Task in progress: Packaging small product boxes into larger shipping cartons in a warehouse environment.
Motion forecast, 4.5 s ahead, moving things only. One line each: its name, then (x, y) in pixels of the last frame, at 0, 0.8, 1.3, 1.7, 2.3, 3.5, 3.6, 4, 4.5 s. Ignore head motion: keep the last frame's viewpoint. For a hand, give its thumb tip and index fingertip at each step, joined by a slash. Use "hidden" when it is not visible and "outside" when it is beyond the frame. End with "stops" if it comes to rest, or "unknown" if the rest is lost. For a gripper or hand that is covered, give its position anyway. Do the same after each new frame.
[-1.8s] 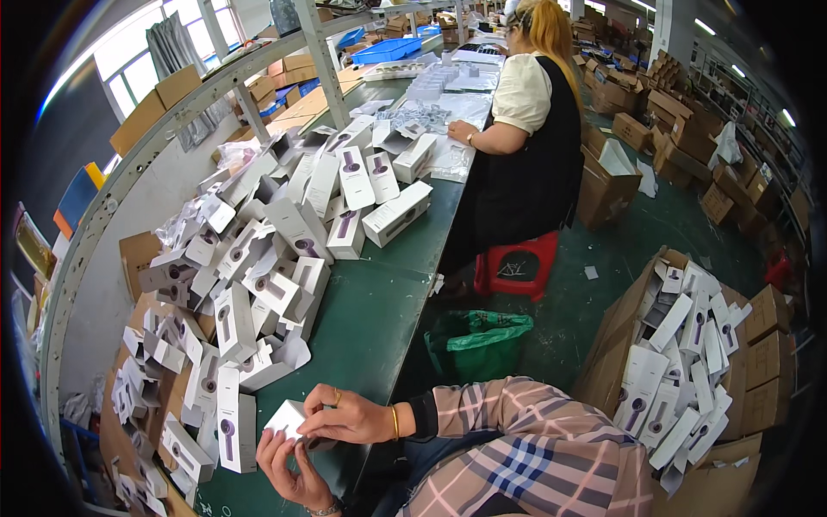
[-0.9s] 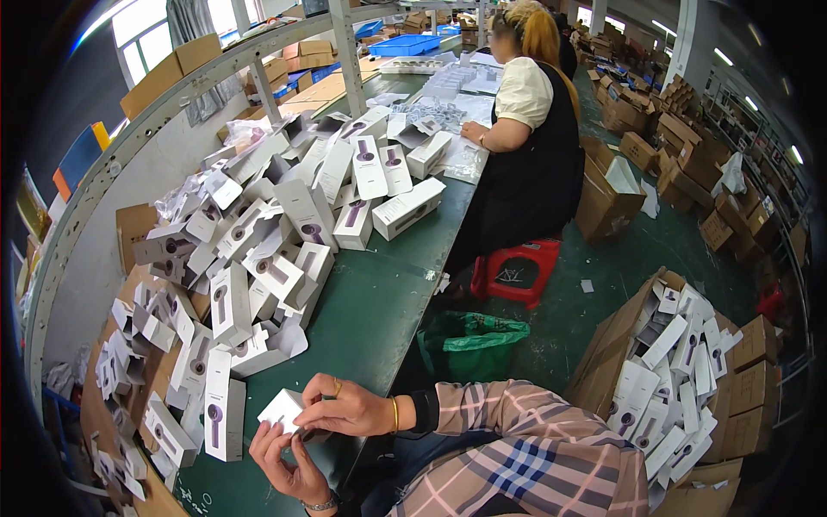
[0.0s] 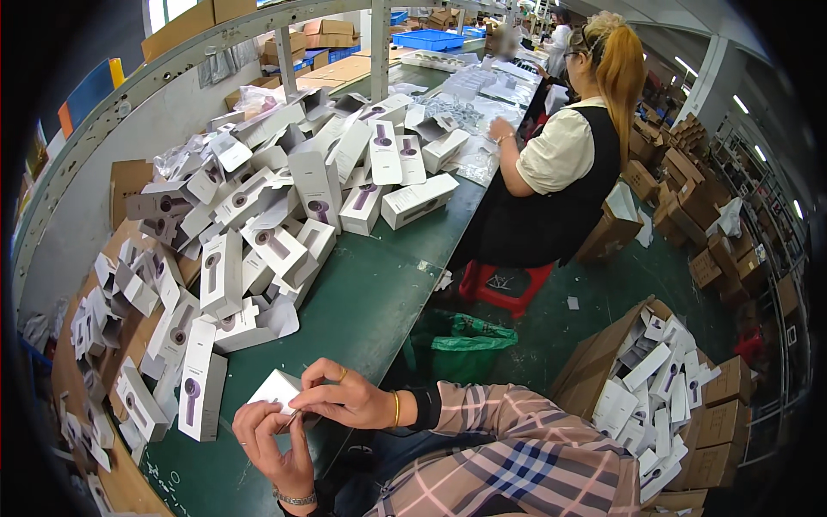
white product box with purple picture: (279, 396) (278, 397) (276, 399) (280, 396) (281, 394) (287, 437) stops
left hand: (296, 416)/(285, 421) (294, 420)/(281, 424) (294, 420)/(280, 426) (294, 421)/(281, 427) (294, 419)/(281, 425) (294, 460)/(283, 446) (293, 460)/(283, 446) (298, 455)/(286, 444) (299, 456)/(285, 445)
right hand: (309, 406)/(295, 400) (309, 407)/(296, 401) (309, 409)/(296, 402) (310, 408)/(297, 401) (311, 406)/(298, 399) (314, 457)/(309, 443) (313, 459)/(311, 447) (311, 446)/(316, 442) (309, 450)/(317, 441)

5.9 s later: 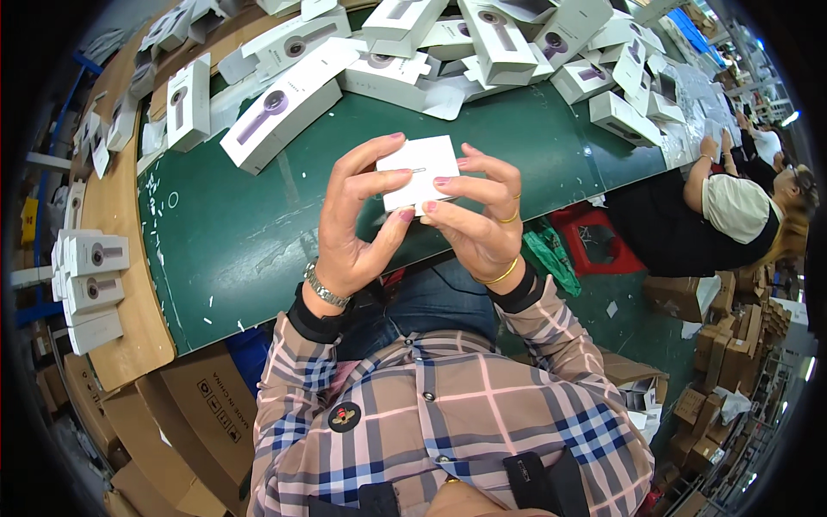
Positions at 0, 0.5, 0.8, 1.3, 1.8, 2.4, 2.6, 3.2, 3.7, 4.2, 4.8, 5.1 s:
white product box with purple picture: (419, 173) (450, 140) (457, 131) (454, 130) (449, 130) (399, 155) (294, 204) (124, 331) (104, 276) (105, 258) (117, 281) (117, 281)
left hand: (407, 209)/(408, 176) (420, 190)/(415, 154) (418, 183)/(412, 151) (408, 176)/(405, 150) (405, 174)/(390, 141) (391, 193)/(356, 148) (313, 224)/(268, 193) (137, 330)/(117, 344) (117, 273)/(103, 278) (129, 245)/(110, 254) (394, 190)/(398, 87) (570, 350)/(628, 285)
right hand: (418, 224)/(425, 210) (432, 197)/(441, 188) (432, 191)/(445, 181) (431, 182)/(444, 177) (430, 177)/(446, 163) (441, 177)/(470, 129) (411, 189)/(424, 149) (446, 221)/(442, 204) (441, 202)/(438, 196) (443, 178)/(443, 172) (419, 182)/(419, 179) (421, 188)/(421, 184)

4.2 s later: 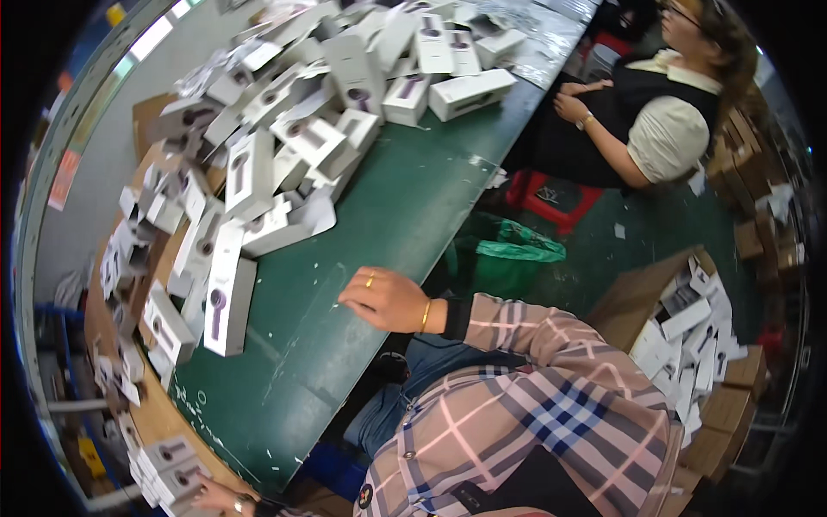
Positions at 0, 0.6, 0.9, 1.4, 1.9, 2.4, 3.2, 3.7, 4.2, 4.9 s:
white product box with purple picture: (181, 481) outside stops
left hand: (193, 464)/(183, 476) (286, 377)/(229, 342) (439, 420)/(401, 380) (491, 450)/(465, 402) (500, 412)/(482, 364) (280, 385)/(259, 362) (280, 407)/(257, 397) (296, 490)/(267, 489) unknown
right hand: (352, 300)/(348, 297) (341, 315)/(338, 314) (344, 318)/(342, 317) (348, 314)/(347, 312) (346, 312)/(343, 308) (345, 310)/(342, 306) (347, 312)/(345, 308) (357, 389)/(351, 392) (391, 401)/(387, 403) (381, 413)/(375, 416)

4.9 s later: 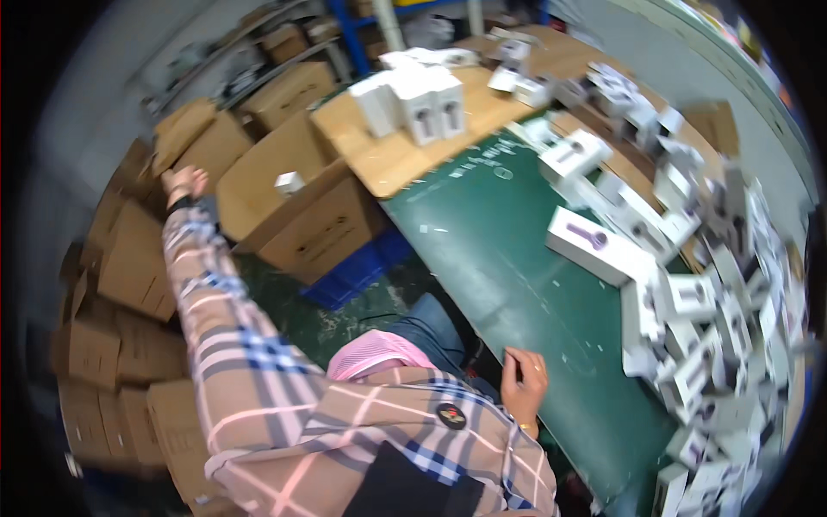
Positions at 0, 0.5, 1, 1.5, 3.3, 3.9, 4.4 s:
white product box with open flap: (596, 247) (596, 247) (596, 247) (610, 226) hidden hidden hidden
left hand: (215, 179)/(207, 181) (257, 160)/(259, 164) (546, 198)/(561, 168) (558, 215)/(579, 193) (520, 171)/(500, 131) (232, 228)/(209, 232) (231, 170)/(213, 175)
right hand: (511, 357)/(512, 352) (520, 372)/(519, 367) (561, 340)/(565, 334) (619, 348)/(636, 339) (522, 370)/(527, 358) (481, 388)/(486, 369) (486, 378)/(492, 363)

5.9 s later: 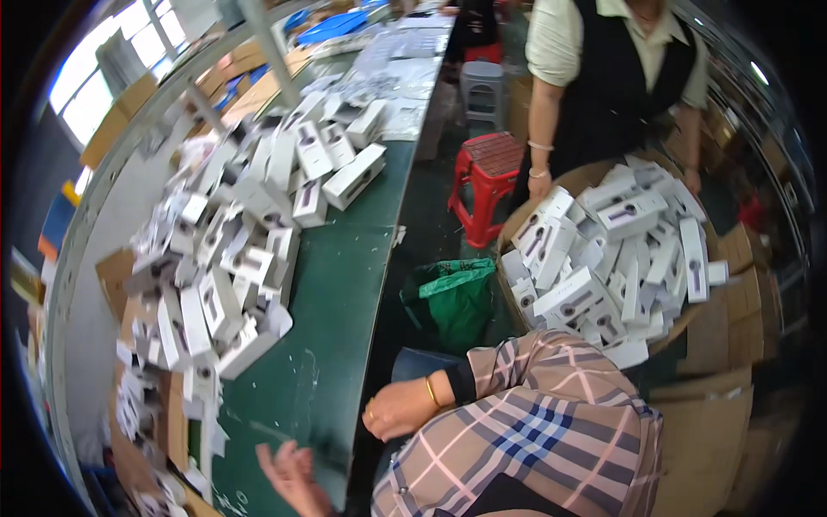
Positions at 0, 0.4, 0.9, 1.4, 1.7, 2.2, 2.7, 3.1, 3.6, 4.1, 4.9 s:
right hand: (385, 441)/(384, 435) (387, 488)/(383, 488) (390, 481)/(386, 484) (377, 493)/(375, 492) (335, 463)/(332, 460) (346, 451)/(335, 446) (356, 453)/(350, 445) (371, 483)/(364, 479) (387, 469)/(384, 471) stops

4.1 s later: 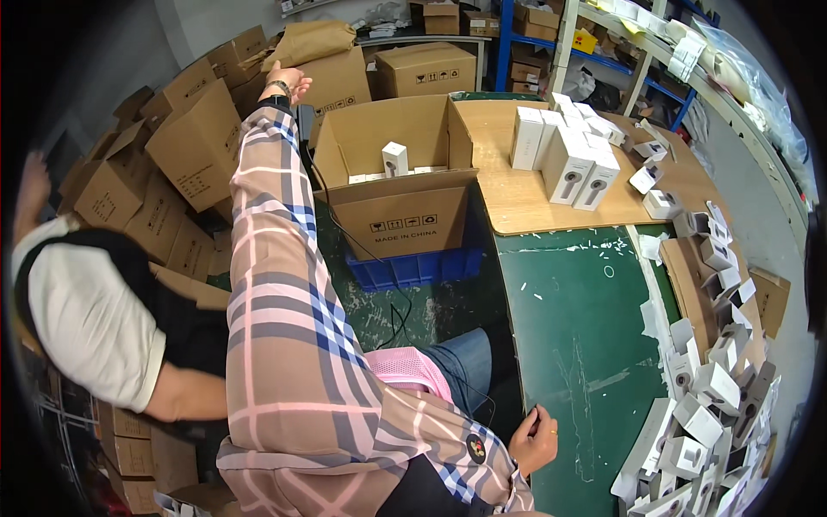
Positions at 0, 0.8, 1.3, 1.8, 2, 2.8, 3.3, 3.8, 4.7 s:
large brown paper package: (313, 41) (313, 41) (313, 41) (313, 41) (313, 41) (313, 41) (313, 41) (313, 41) (335, 147)
left hand: (299, 73)/(275, 66) (313, 86)/(289, 79) (320, 91)/(295, 83) unknown
right hand: (536, 412)/(539, 409) (538, 412)/(540, 408) (537, 411)/(540, 407) (537, 411)/(540, 407) (538, 411)/(540, 407) (537, 412)/(540, 407) (541, 405)/(543, 401) (531, 380)/(536, 373) (483, 261)/(519, 218)

